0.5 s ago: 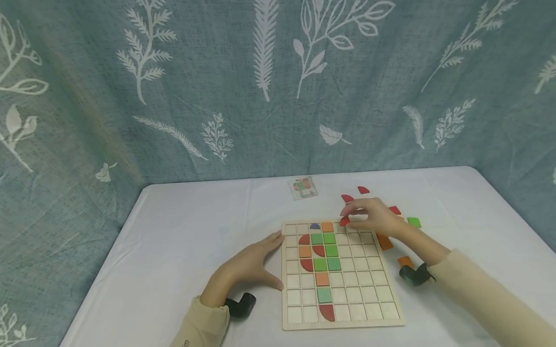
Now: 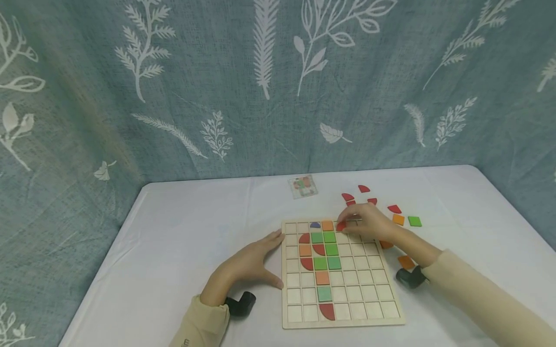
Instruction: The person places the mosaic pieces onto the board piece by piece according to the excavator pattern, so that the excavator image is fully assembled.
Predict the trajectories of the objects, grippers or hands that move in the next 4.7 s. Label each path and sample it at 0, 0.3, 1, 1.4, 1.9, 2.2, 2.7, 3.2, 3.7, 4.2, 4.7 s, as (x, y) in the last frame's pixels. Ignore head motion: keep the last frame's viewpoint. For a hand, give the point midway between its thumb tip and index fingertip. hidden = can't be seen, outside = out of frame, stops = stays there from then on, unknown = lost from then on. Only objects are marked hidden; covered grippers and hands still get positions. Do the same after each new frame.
right hand: (326, 226) (325, 225) (326, 226) (328, 225) (327, 225) (328, 225) (329, 224) (329, 224) (330, 219) (344, 196) (352, 184)

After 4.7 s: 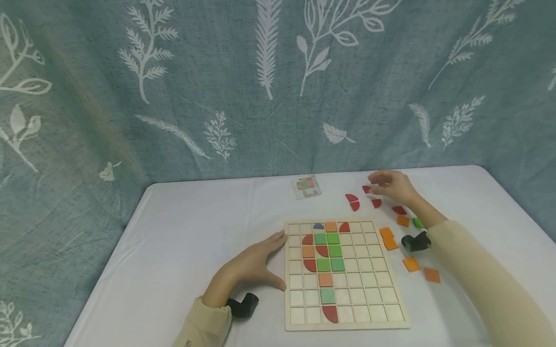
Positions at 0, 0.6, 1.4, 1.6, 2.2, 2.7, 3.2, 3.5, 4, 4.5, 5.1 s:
red quarter-circle tile: (367, 189) (367, 189) (367, 190) (369, 188) (373, 194) (361, 222) (358, 226) stops
right hand: (356, 185) (355, 188) (352, 187) (354, 185) (357, 192) (348, 219) (342, 224) stops

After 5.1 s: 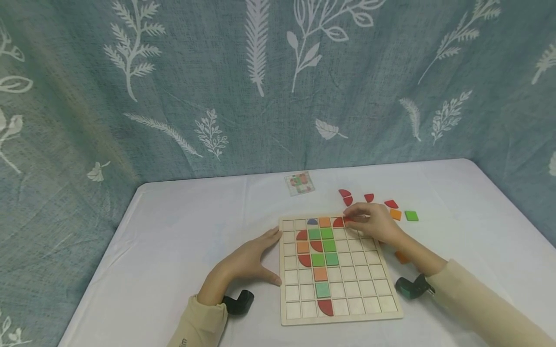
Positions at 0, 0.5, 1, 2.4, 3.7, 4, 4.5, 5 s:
orange square tile: (379, 227) (379, 227) (379, 227) (379, 227) (371, 225) (353, 226) (341, 234) (342, 234)
right hand: (332, 218) (342, 214) (367, 220) (365, 223) (358, 223) (340, 225) (327, 231) (327, 232)

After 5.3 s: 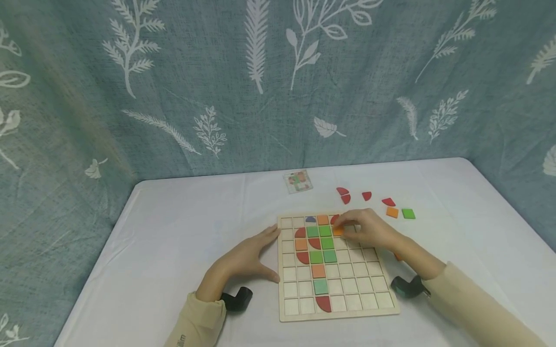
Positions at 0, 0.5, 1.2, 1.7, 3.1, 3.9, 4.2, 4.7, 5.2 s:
orange square tile: (398, 257) (398, 257) (398, 257) (398, 257) (401, 254) (392, 244) (373, 235) (353, 231) (351, 230)
right hand: (324, 229) (325, 228) (335, 224) (371, 240) (381, 249) (373, 242) (356, 233) (336, 228) (334, 229)

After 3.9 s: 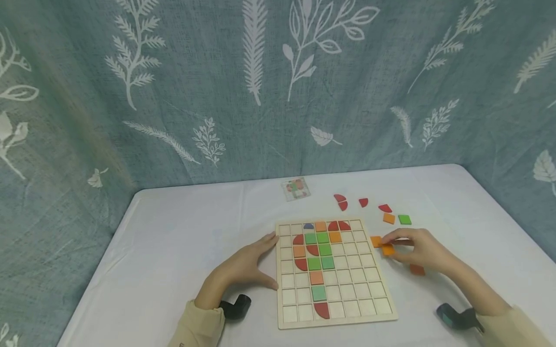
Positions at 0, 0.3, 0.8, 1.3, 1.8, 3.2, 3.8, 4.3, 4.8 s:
orange square tile: (388, 250) (370, 241) (350, 237) stops
darker orange square tile: (417, 270) (417, 270) (417, 270) (417, 270) (417, 270) (417, 270) (417, 267) (415, 265) (389, 254)
right hand: (370, 248) (354, 239) (334, 235) (332, 235) (332, 234) (400, 259) (398, 264) (396, 261) (371, 253)

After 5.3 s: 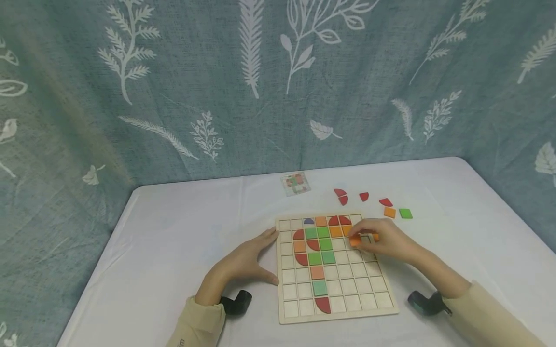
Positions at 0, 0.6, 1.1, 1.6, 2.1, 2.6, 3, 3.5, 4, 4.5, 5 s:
orange square tile: (376, 237) (376, 237) (376, 237) (376, 237) (377, 236) (377, 234) (374, 231) (347, 239) (339, 243) stops
right hand: (339, 239) (334, 242) (345, 232) (358, 232) (360, 233) (361, 232) (359, 228) (331, 237) (324, 242) stops

